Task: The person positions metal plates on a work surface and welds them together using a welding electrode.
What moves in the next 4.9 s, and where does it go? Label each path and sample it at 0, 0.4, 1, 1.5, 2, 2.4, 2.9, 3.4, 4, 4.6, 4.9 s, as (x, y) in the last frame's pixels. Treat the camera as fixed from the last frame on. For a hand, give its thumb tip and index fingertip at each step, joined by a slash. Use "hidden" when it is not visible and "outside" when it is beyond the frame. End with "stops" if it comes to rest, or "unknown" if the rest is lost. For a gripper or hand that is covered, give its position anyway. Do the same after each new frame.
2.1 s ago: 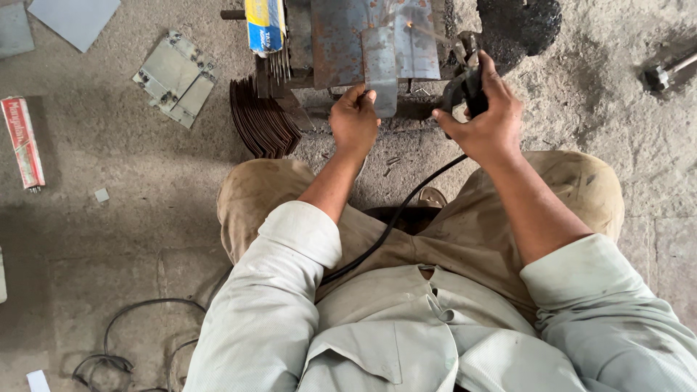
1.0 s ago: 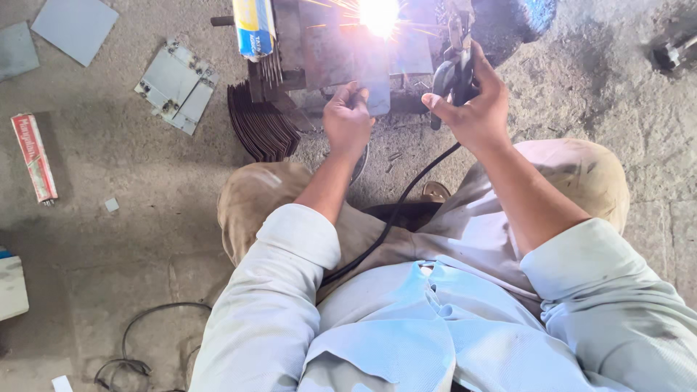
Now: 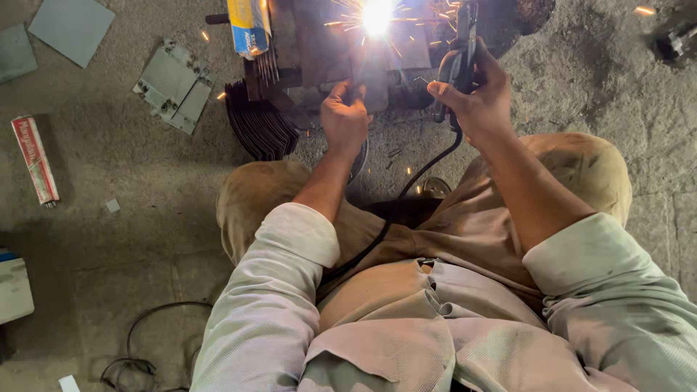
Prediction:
black electrode holder with welding rod: (460, 61) (461, 59) (458, 58) (460, 59) (495, 36) (384, 126) (341, 167) (343, 149) (357, 121) (341, 150) (346, 146)
left hand: (362, 89)/(358, 82) (361, 92)/(359, 78) (362, 86)/(354, 78) (365, 87)/(360, 77) (365, 84)/(363, 84) (378, 113)/(373, 115) (391, 111)/(380, 124) (403, 121)/(392, 125) (393, 118)/(383, 114) (397, 107)/(400, 119) (393, 118)/(399, 117)
right hand: (431, 85)/(448, 55) (432, 86)/(447, 59) (429, 87)/(445, 51) (432, 89)/(448, 53) (475, 56)/(514, 1) (392, 138)/(390, 100) (352, 186)/(338, 153) (353, 172)/(340, 135) (360, 154)/(364, 111) (351, 173)/(342, 135) (355, 170)/(348, 134)

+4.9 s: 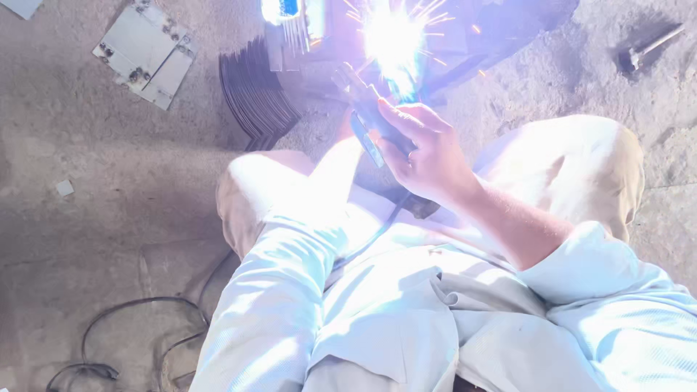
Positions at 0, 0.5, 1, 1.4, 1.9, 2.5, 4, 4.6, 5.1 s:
black electrode holder with welding rod: (376, 114) (377, 118) (373, 114) (374, 113) (377, 114) (474, 63) (458, 107) (454, 107) (452, 106)
left hand: (383, 108)/(386, 109) (387, 106)/(387, 102) (391, 107)/(383, 102) (391, 106)/(384, 100) (380, 106)/(379, 101) (380, 113)/(358, 108) (372, 115)/(352, 121) (355, 118)/(335, 114) (361, 119)/(334, 133)
right hand: (381, 141)/(380, 102) (385, 142)/(383, 100) (383, 141)/(382, 98) (383, 139)/(382, 98) (380, 138)/(384, 97) (464, 83)/(485, 45) (442, 124)/(459, 87) (439, 123)/(449, 91) (434, 121)/(457, 83)

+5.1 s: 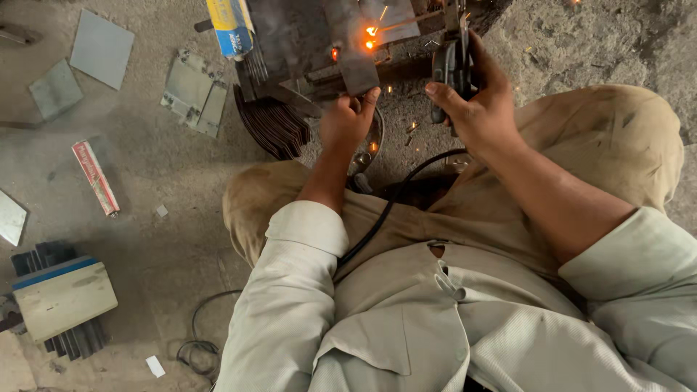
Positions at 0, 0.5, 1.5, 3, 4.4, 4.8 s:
black electrode holder with welding rod: (455, 63) (446, 65) (444, 65) (445, 64) (344, 81) (346, 70)
left hand: (378, 94)/(358, 113) (378, 93)/(360, 111) (378, 91)/(359, 111) (382, 87)/(364, 105) (431, 263)/(422, 230) (445, 206)/(431, 183)
right hand: (431, 89)/(460, 30) (423, 88)/(445, 36) (423, 89)/(447, 34) (423, 94)/(437, 52) (361, 104)/(346, 64) (365, 94)/(349, 54)

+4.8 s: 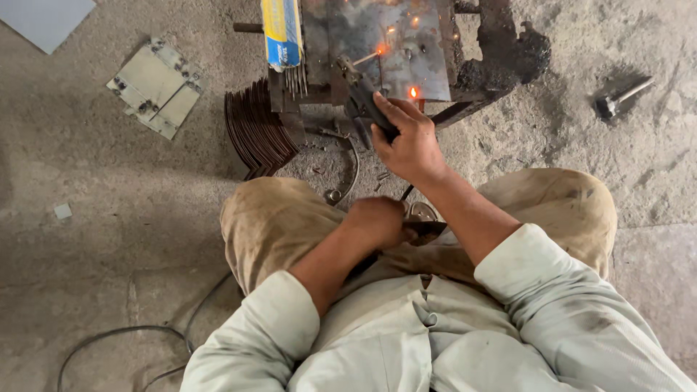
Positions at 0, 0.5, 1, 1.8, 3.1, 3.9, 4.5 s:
black electrode holder with welding rod: (368, 103) (421, 78) (394, 97) (401, 87) (384, 100) stops
left hand: (413, 239)/(398, 219) (408, 196)/(394, 184) (413, 169)/(397, 140) (416, 173)/(404, 138) (414, 183)/(413, 165) (415, 184)/(406, 165) (416, 185)/(404, 163)
right hand: (375, 127)/(377, 91) (418, 103)/(434, 76) (398, 123)/(409, 90) (404, 118)/(414, 89) (389, 125)/(395, 91) stops

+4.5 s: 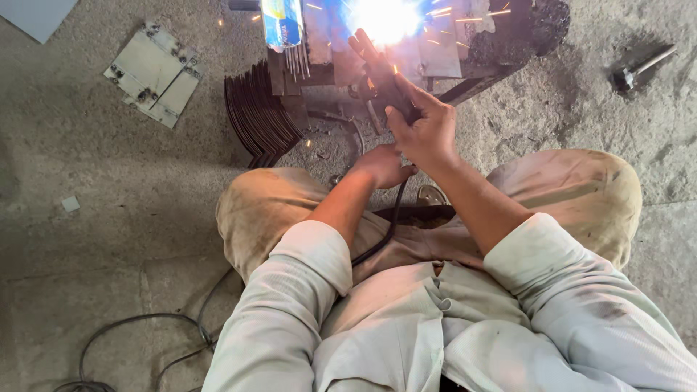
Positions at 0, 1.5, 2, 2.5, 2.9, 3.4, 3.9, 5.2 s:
black electrode holder with welding rod: (386, 85) (388, 99) (386, 102) (385, 102) (390, 108) (478, 68) (450, 92) (445, 95)
left hand: (415, 172)/(403, 149) (417, 167)/(411, 142) (413, 169)/(412, 144) (408, 170)/(407, 146) (406, 175)/(400, 146) (394, 180)/(387, 151) (389, 185)/(381, 156) (385, 186)/(376, 154)
right hand: (391, 110)/(398, 72) (396, 124)/(402, 89) (395, 126)/(400, 91) (392, 127)/(396, 91) (392, 127)/(397, 91) (478, 89)/(490, 50) (429, 114)/(463, 74) (428, 116)/(453, 82)

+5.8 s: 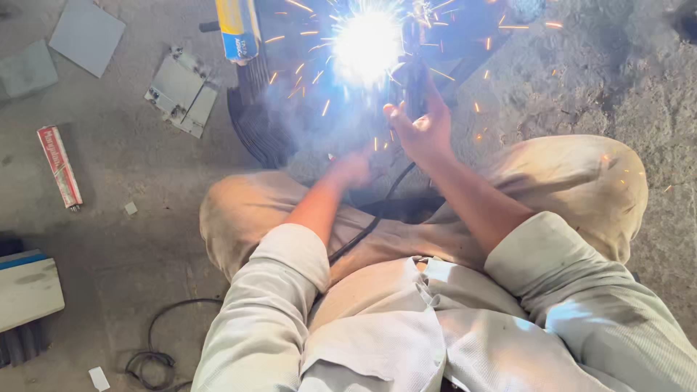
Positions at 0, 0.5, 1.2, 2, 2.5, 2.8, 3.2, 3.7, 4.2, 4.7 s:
black electrode holder with welding rod: (412, 78) (406, 86) (417, 69) (484, 20) (491, 37) (525, 35) (527, 16) (424, 58) (409, 41) hidden
narrow grey metal strip: (354, 67) (354, 67) (354, 67) (354, 67) (354, 67) (354, 67) (344, 72) (317, 76) (314, 72) hidden
left hand: (386, 173)/(379, 141) (384, 173)/(377, 144) (385, 171)/(377, 140) (381, 167)/(369, 149) (379, 163)/(366, 148) (366, 121)/(373, 122) (334, 113)/(363, 115) (282, 108)/(305, 125) (271, 105)/(295, 118) (294, 113)/(298, 116)
right hand: (392, 110)/(419, 63) (387, 114)/(424, 62) (401, 98)/(429, 48) (463, 44)/(493, 20) (477, 51)/(492, 38) (515, 22)/(530, 8) (552, 3)/outside (421, 84)/(443, 52) (406, 66)/(422, 33) (429, 50)/(433, 25)

